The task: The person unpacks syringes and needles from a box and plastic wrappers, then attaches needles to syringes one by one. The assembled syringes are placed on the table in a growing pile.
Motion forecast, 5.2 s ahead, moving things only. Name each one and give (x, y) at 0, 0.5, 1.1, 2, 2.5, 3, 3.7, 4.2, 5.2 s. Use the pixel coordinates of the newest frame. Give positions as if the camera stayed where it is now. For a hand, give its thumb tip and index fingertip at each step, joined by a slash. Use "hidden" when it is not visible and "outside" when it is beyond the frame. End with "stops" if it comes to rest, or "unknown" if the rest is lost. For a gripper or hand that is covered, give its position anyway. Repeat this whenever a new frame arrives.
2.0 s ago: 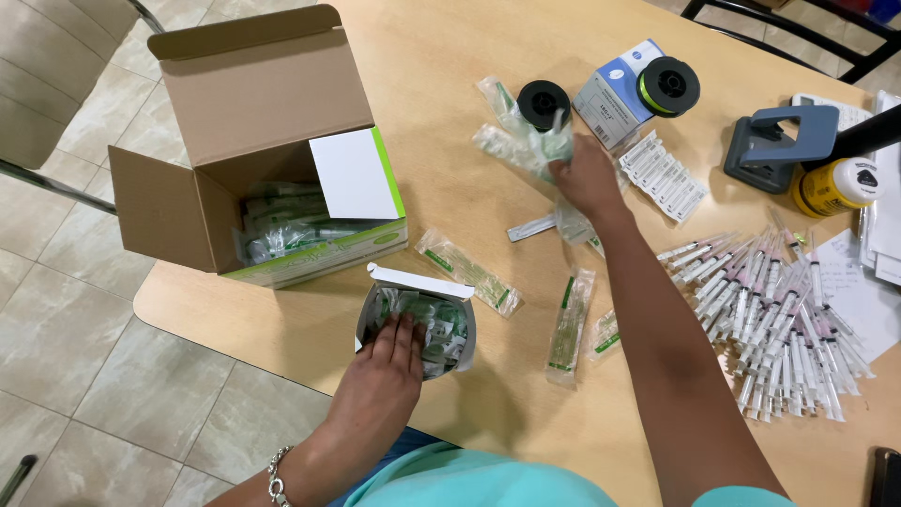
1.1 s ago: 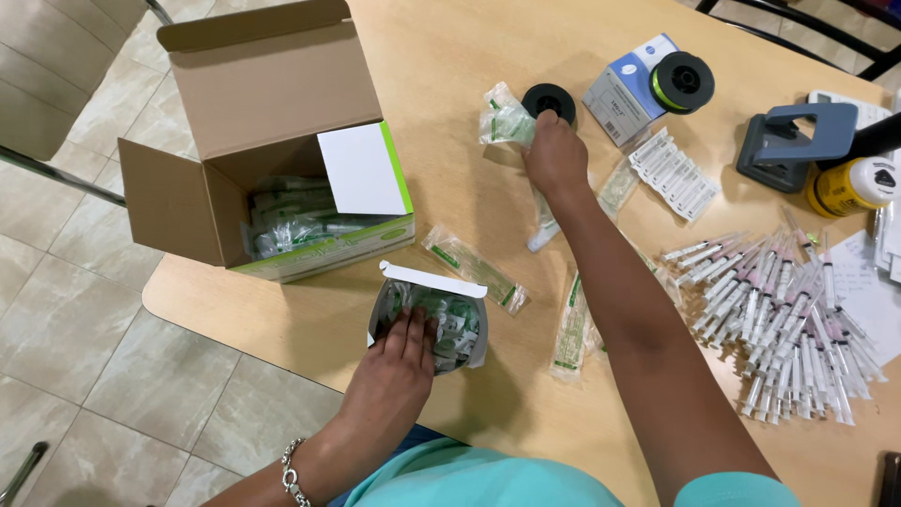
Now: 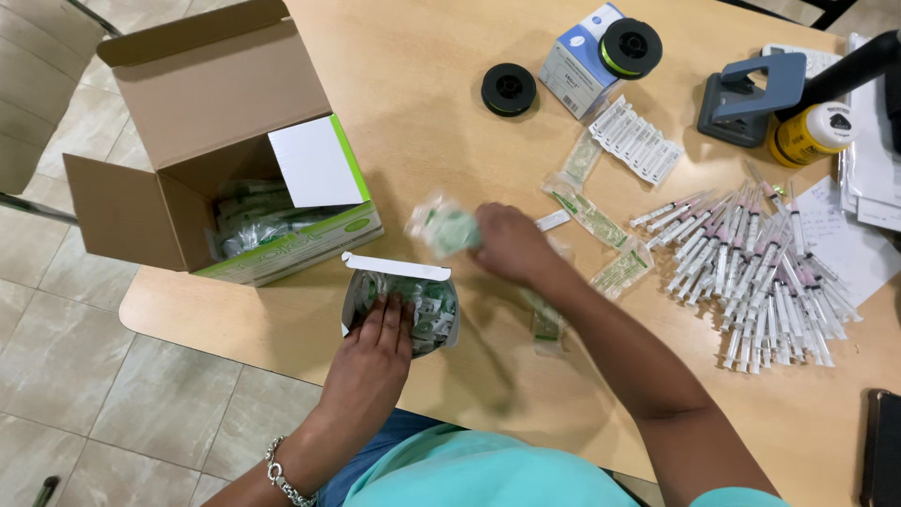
small white carton: (401, 306) (432, 285) (436, 283) (446, 275) (448, 269) (449, 268) (477, 247) (534, 212) (549, 209)
bunch of crumpled plastic wrappers: (445, 227) (570, 189) (584, 117) (514, 241) (530, 338) (664, 253) (585, 279) (583, 256) (563, 238)
left hand: (399, 352)/(407, 309) (425, 329)/(435, 290) (429, 323)/(439, 285) (433, 316)/(448, 277) (436, 311)/(452, 272) (437, 308)/(454, 271) (467, 288)/(477, 256) (534, 272)/(543, 247) (521, 257)/(530, 202)
right hand: (476, 250)/(482, 240) (597, 200)/(570, 158) (583, 159)/(598, 113) (533, 247)/(534, 221) (556, 323)/(549, 302) (631, 223)/(645, 225) (583, 289)/(581, 263) (554, 223)/(567, 209) (528, 233)/(537, 212)

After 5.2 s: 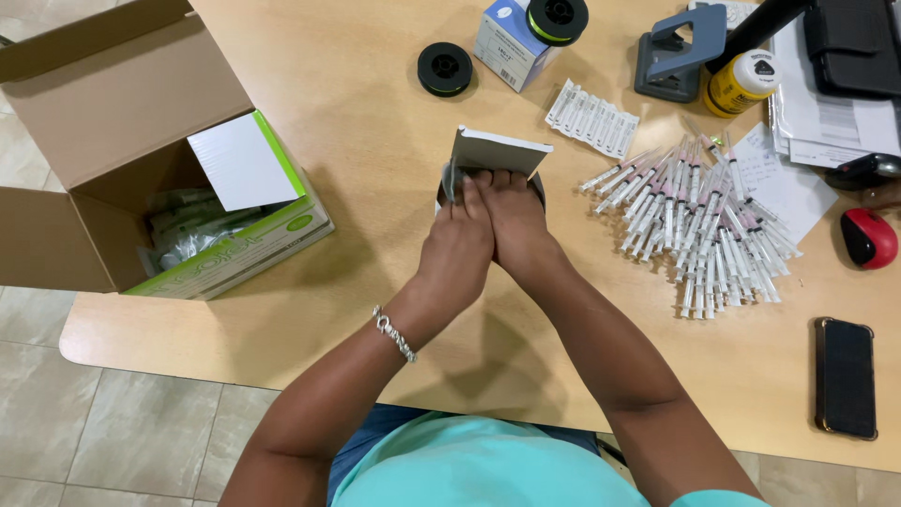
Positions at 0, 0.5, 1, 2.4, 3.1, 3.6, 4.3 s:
small white carton: (491, 183) (494, 192) (488, 186) (477, 168) (483, 178) (484, 179) (482, 188)
bunch of crumpled plastic wrappers: (509, 210) (503, 205) (486, 187) (456, 180) (460, 173) (478, 169) (451, 198)
left hand: (471, 234)/(471, 178) (480, 240)/(476, 223) (458, 252)/(464, 222) (468, 255)/(471, 208) (461, 243)/(464, 195) (461, 236)/(468, 206) (452, 254)/(457, 216)
right hand: (478, 211)/(485, 189) (509, 280)/(502, 228) (507, 240)/(501, 209) (483, 236)/(475, 196) (468, 243)/(480, 210) (499, 263)/(479, 193) (462, 243)/(477, 218)

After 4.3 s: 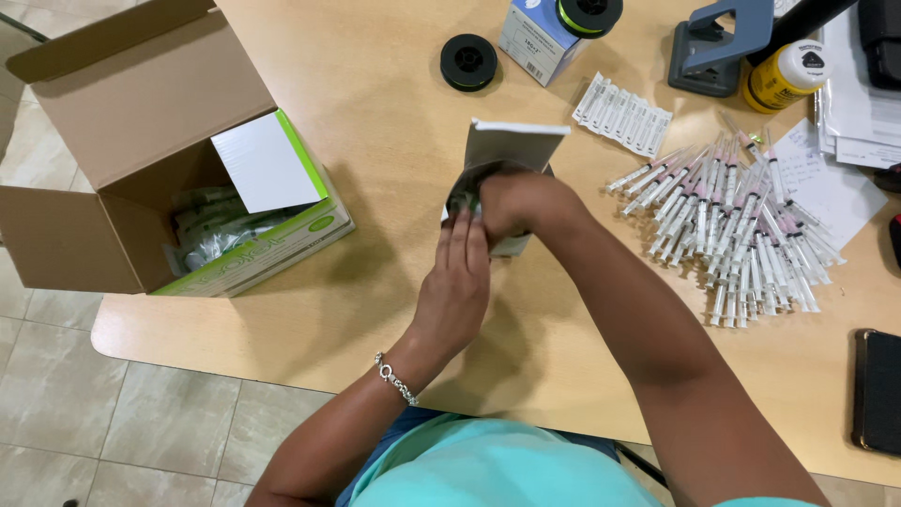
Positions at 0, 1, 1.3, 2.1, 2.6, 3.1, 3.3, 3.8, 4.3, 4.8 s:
small white carton: (503, 186) (508, 172) (506, 171) (507, 168) (507, 162) (501, 157) (499, 158) (470, 148) (361, 30) (363, 44)
bunch of crumpled plastic wrappers: (469, 194) (484, 169) (488, 169) (499, 168) (477, 168) (479, 162) (474, 160) (463, 155) (367, 24) (358, 27)
left hand: (470, 254)/(475, 215) (478, 248)/(485, 223) (477, 245)/(484, 231) (489, 239)/(489, 188) (487, 233)/(489, 193) (484, 234)/(485, 209) (485, 233)/(487, 221) (467, 204)/(464, 170) (373, 73)/(346, 39) (425, 125)/(400, 66)
right hand: (479, 242)/(495, 215) (490, 198)/(490, 195) (460, 190)/(493, 208) (515, 202)/(508, 192) (503, 182)/(505, 191) (475, 183)/(486, 190) (460, 173)/(491, 196) (477, 158)/(483, 142) (522, 236)/(517, 236) (523, 237)/(517, 241)

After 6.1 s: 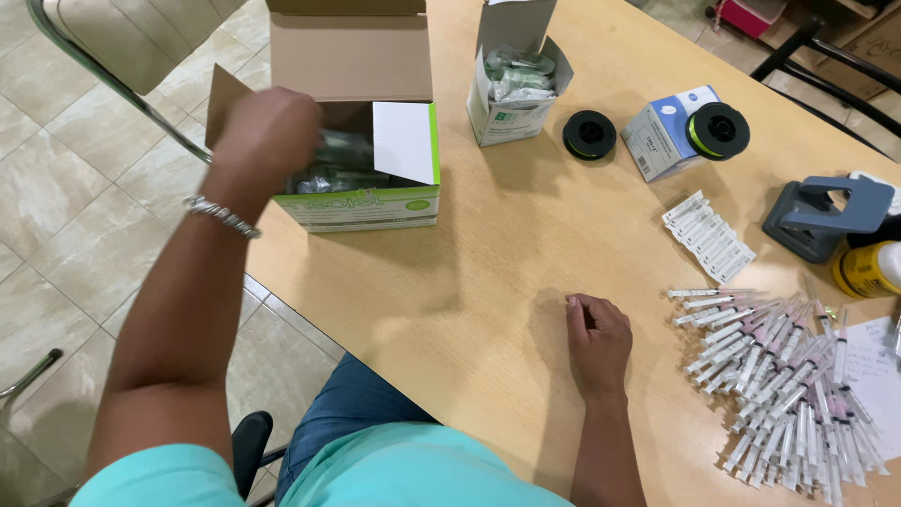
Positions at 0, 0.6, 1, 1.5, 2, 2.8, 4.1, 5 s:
clear and green syringe wrapper: (342, 146) (553, 301) (603, 276) (596, 286) (598, 286) (585, 293) (541, 183) (526, 179)
plastic syringe: (342, 146) (553, 301) (595, 283) (584, 286) (588, 284) (585, 292) (621, 281) (571, 279)
left hand: (304, 142)/(302, 140) (533, 282)/(540, 273) (599, 279)/(604, 275) (577, 297)/(579, 285) (575, 286)/(580, 287) (568, 287)/(573, 284) (521, 205)/(517, 195) (526, 212)/(527, 190)
right hand: (575, 298)/(567, 300) (552, 320)/(568, 288) (588, 287)/(592, 298) (613, 289)/(612, 292) (608, 293)/(615, 290) (604, 303)/(603, 313) (646, 291)/(642, 288) (668, 219)/(689, 222)

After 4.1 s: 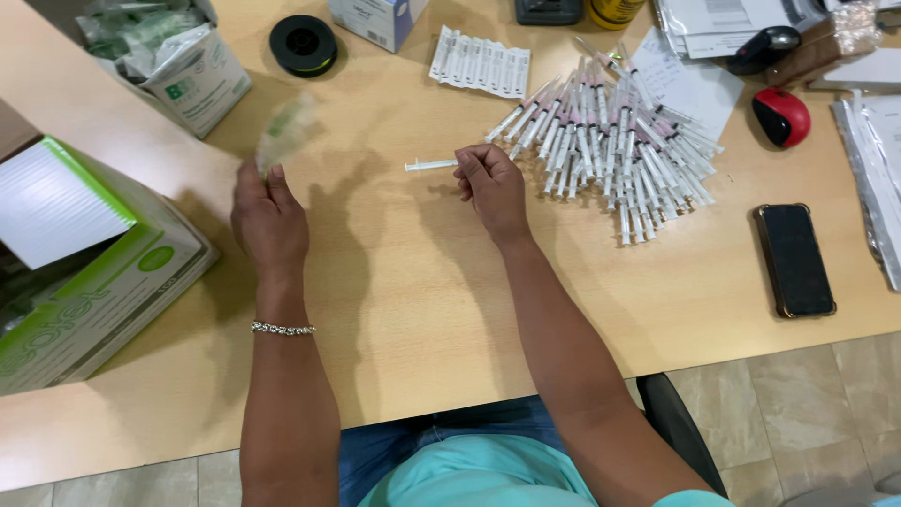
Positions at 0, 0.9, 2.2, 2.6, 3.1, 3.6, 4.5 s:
clear and green syringe wrapper: (284, 132) (270, 140) (275, 157) stops
plastic syringe: (436, 165) (394, 198) stops
strip of packaged needles: (479, 62) (473, 54) (392, 243) (401, 276) (401, 278) (397, 272) (392, 245)
left hand: (279, 169)/(268, 163) (296, 172)/(273, 151) (397, 213)/(398, 210) (404, 238)/(405, 238) (406, 240)/(414, 241) (407, 225)/(414, 224) (392, 213)/(398, 211)
right hand: (459, 156)/(456, 157) (436, 75)/(457, 64) (424, 217)/(419, 223) (415, 237)/(419, 243) (420, 237)/(442, 254) (407, 220)/(444, 242) (446, 184)/(437, 208)

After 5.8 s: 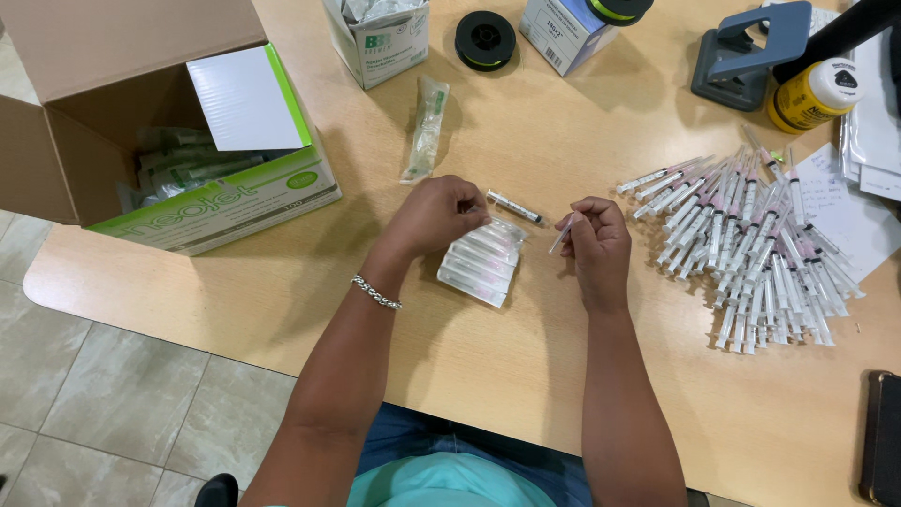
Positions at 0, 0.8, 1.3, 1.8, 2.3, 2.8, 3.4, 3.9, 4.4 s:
large green and white syringe box: (187, 155) (187, 155) (198, 157) (242, 188) (204, 146) stops
plastic syringe: (515, 208) (515, 208) (515, 208) (515, 208) (515, 208) (517, 212) (520, 217) (544, 198) (597, 232)
strip of packaged needles: (481, 261) (460, 249) stops
capped needle with pink hub: (560, 235) (556, 248) (548, 251) (547, 249) (540, 244) (546, 221) (506, 189) (501, 189) (513, 202)
left hand: (485, 223)/(486, 213) (472, 208)/(465, 198) (235, 203)/(231, 210) (283, 236)/(293, 247) (258, 179)/(231, 161) (538, 220)/(542, 212) (498, 189)/(511, 179) (500, 186)/(508, 181) (512, 199)/(519, 197)
right hand: (575, 219)/(578, 210) (558, 221)/(560, 212) (551, 225)/(551, 220) (548, 229)/(548, 219) (548, 224)/(555, 218) (545, 219)/(558, 223) (536, 222)/(536, 216) (558, 214)/(553, 193) (584, 208)/(563, 203)

